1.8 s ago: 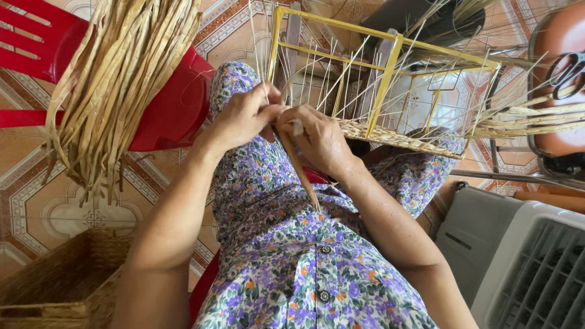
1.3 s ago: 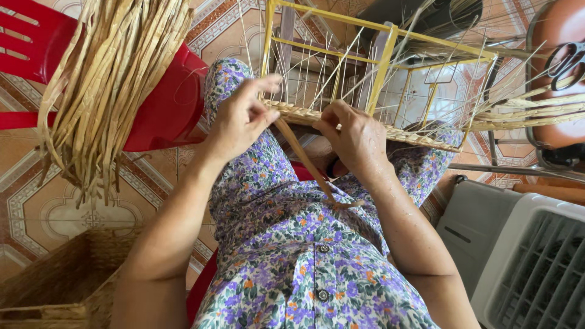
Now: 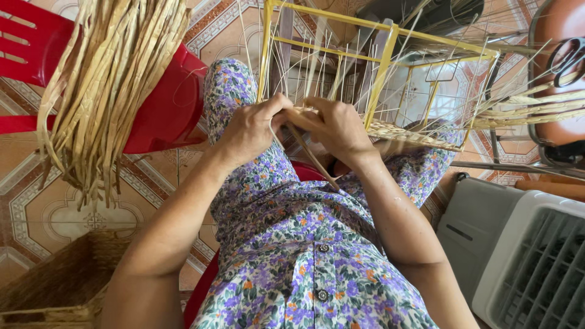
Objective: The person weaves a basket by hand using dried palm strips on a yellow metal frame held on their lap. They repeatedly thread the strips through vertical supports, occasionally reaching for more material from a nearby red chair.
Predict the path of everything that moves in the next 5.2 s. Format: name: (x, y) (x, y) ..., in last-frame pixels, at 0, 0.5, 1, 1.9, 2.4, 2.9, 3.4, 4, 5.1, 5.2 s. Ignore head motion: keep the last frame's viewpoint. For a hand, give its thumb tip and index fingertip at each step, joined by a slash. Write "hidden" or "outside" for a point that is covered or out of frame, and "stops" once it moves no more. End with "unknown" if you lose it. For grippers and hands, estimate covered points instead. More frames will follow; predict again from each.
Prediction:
yellow metal basket frame with woven base: (371, 76) (368, 75) (372, 74) (373, 73) (373, 73) (374, 71) (371, 75) (368, 73) (355, 83) (357, 83)
short brown dried palm strip: (315, 69) (330, 64) (334, 59) (318, 163) (314, 156) (330, 125) (300, 74) (338, 124) hidden hidden
tan dried palm strip: (315, 163) (322, 152) (318, 158) (338, 65) (331, 131) hidden hidden (323, 145) (303, 152) (303, 152)
left hand: (288, 111)/(287, 111) (289, 105)/(289, 104) (290, 108)/(288, 105) (307, 114)/(310, 108) (300, 105)/(280, 95) (306, 120)/(307, 110) (297, 111)/(298, 111) (310, 127)/(314, 110) outside (30, 79)/(34, 74)
right hand: (301, 117)/(308, 116) (322, 117)/(319, 109) (308, 114)/(310, 109) (321, 102)/(327, 86) (342, 143)/(346, 131) (348, 129)/(343, 120) (310, 122)/(304, 110) (327, 122)/(333, 121) (388, 149)/(388, 139) (387, 149)/(387, 140)

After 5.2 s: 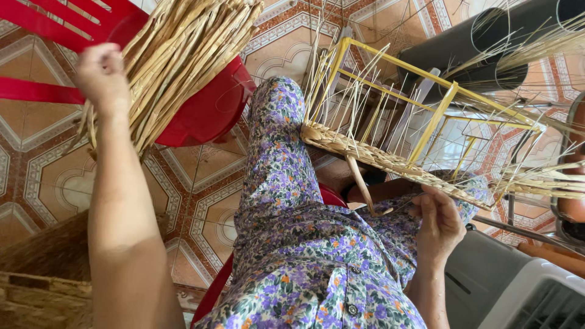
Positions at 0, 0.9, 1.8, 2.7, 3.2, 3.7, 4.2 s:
yellow metal basket frame with woven base: (413, 128) (418, 124) (446, 131) (446, 132) (444, 130) (438, 128) (447, 130)
tan dried palm strip: (361, 185) (361, 185) (380, 192) (378, 196) (370, 179) (413, 166) (425, 170)
long dried palm strip: hidden (298, 167) (409, 165) (437, 207) (430, 211) (401, 208) (366, 223)
left hand: (115, 56)/(120, 53) (259, 159)/(261, 149) (362, 153)/(363, 146) (353, 169)/(354, 166) (363, 155)/(363, 148) (369, 160)/(367, 155) (367, 164)/(365, 155)
right hand: (429, 197)/(430, 188) (403, 216)/(413, 162) (497, 251)/(501, 245) (357, 159)/(367, 155) (365, 194)/(373, 188) (427, 179)/(429, 172) (366, 189)/(370, 181)

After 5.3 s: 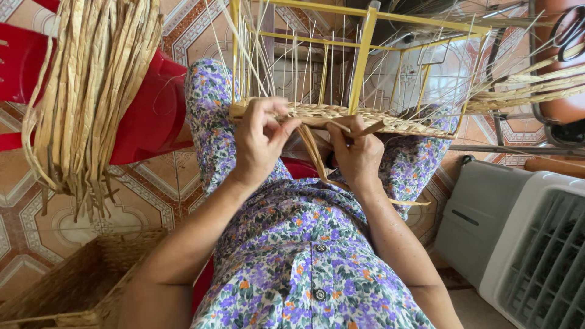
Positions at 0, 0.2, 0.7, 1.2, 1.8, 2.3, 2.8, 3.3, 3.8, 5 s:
tan dried palm strip: (356, 131) (374, 136) (352, 141) (330, 146) (334, 155) (337, 162) (336, 154) (330, 149) (357, 120) (376, 134)
long dried palm strip: (334, 183) (333, 183) (405, 161) (433, 142) (435, 126) (452, 99) (452, 182) (427, 199) (364, 199) (363, 194)
left hand: (299, 120)/(287, 106) (316, 124)/(313, 115) (312, 130)/(321, 116) (312, 119)/(314, 112) (325, 113)/(324, 110) (325, 119)/(328, 116) (329, 138)/(321, 116) (319, 122)/(321, 120) (327, 124)/(325, 122) (340, 115)/(337, 110)
right hand: (332, 125)/(340, 124) (340, 134)/(349, 125) (338, 143)/(335, 126) (342, 136)/(336, 123) (342, 143)/(335, 134) (337, 134)/(341, 112) (338, 123)/(345, 125) (337, 169)/(334, 159) (366, 123)/(356, 109) (352, 140)/(353, 133)

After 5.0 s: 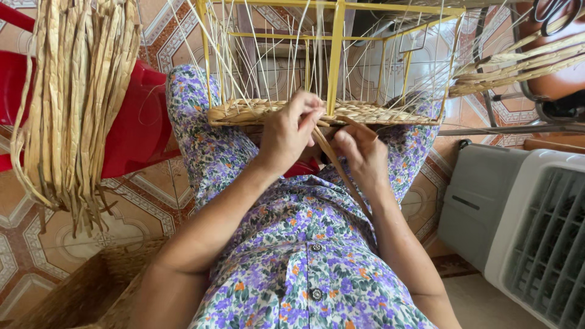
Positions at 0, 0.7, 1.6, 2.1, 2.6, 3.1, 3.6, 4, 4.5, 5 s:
yellow metal basket frame with woven base: (329, 59) (328, 59) (325, 62) (323, 60) (321, 63) (322, 59) (319, 68) (324, 71) (322, 71) (318, 71)
tan dried palm strip: (356, 126) hidden (339, 140) (339, 140) (339, 140) (339, 140) (339, 140) (339, 140) (344, 154) (340, 116)
long dried palm strip: (352, 187) (440, 82) (326, 21) (366, 45) (409, 121) (424, 148) (400, 160) (397, 167) (396, 174) (355, 204)
left hand: (322, 109)/(318, 105) (325, 110)/(318, 111) (310, 103)/(315, 106) (312, 118)/(311, 98) (310, 118)/(315, 108) (262, 125)/(259, 106) (257, 126)/(260, 114) (257, 128)/(260, 113) (308, 139)/(323, 131) (316, 116)/(315, 111)
right hand: (337, 134)/(339, 126) (349, 131)/(352, 115) (341, 66)/(349, 47) (395, 69)/(388, 50) (415, 154)/(416, 144) (489, 157)/(502, 142) (421, 145)/(425, 129) (417, 176)/(425, 143) (386, 179)/(398, 173) (386, 152)/(376, 140)

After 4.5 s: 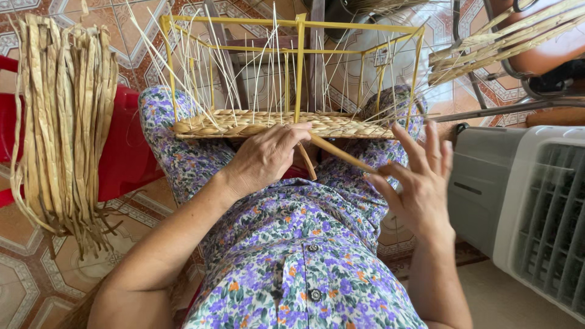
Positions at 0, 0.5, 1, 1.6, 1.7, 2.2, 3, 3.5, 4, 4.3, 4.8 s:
tan dried palm strip: (307, 162) (304, 124) (314, 114) hidden hidden hidden hidden hidden hidden hidden hidden
long dried palm strip: (377, 172) (339, 205) (336, 206) (339, 201) stops
left hand: (289, 145)/(301, 136) (295, 121)/(294, 117) (304, 121)/(305, 123) (311, 120)/(313, 118) (299, 120)/(305, 111) (184, 127)/(189, 119) (54, 130)/(48, 131) (28, 131)/(30, 132) (44, 147)/(49, 150) (84, 135)/(78, 137) (59, 132)/(43, 123)
right hand: (368, 178)/(380, 171) (364, 151)/(354, 140) (325, 134)/(327, 110) (328, 137)/(334, 136) (330, 137)/(336, 133) (328, 134)/(327, 130) (341, 135)/(339, 123) (381, 132)/(382, 115) (373, 132)/(370, 121) (369, 141)/(366, 128) (339, 135)/(331, 125)

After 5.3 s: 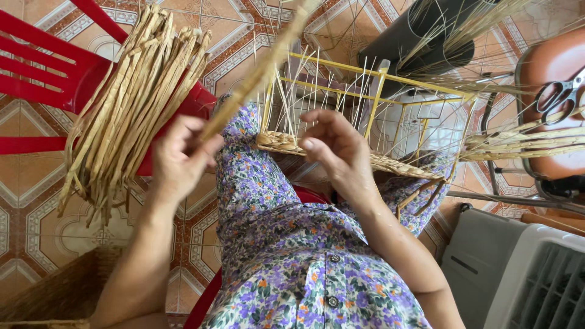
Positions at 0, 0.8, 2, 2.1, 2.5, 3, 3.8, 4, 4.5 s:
long dried palm strip: (399, 212) (399, 212) (399, 212) (399, 212) (399, 212) (399, 212) (399, 212) (399, 212) (424, 209)
thick dried palm strip: (233, 105) (279, 153) (169, 109) (124, 95) hidden hidden hidden hidden hidden
slender pale dried palm strip: hidden (395, 161) hidden hidden hidden (419, 192) (421, 190) (424, 191) (424, 201)
left hand: (219, 138)/(211, 134) (289, 158)/(294, 163) (167, 122)/(173, 114) (121, 92)/(122, 82) (252, 121)/(254, 117) (370, 163)/(372, 158) (359, 173)/(359, 169) (365, 163)/(362, 158) (370, 160)/(372, 152)
right hand: (308, 142)/(307, 122) (462, 182)/(455, 184) unknown

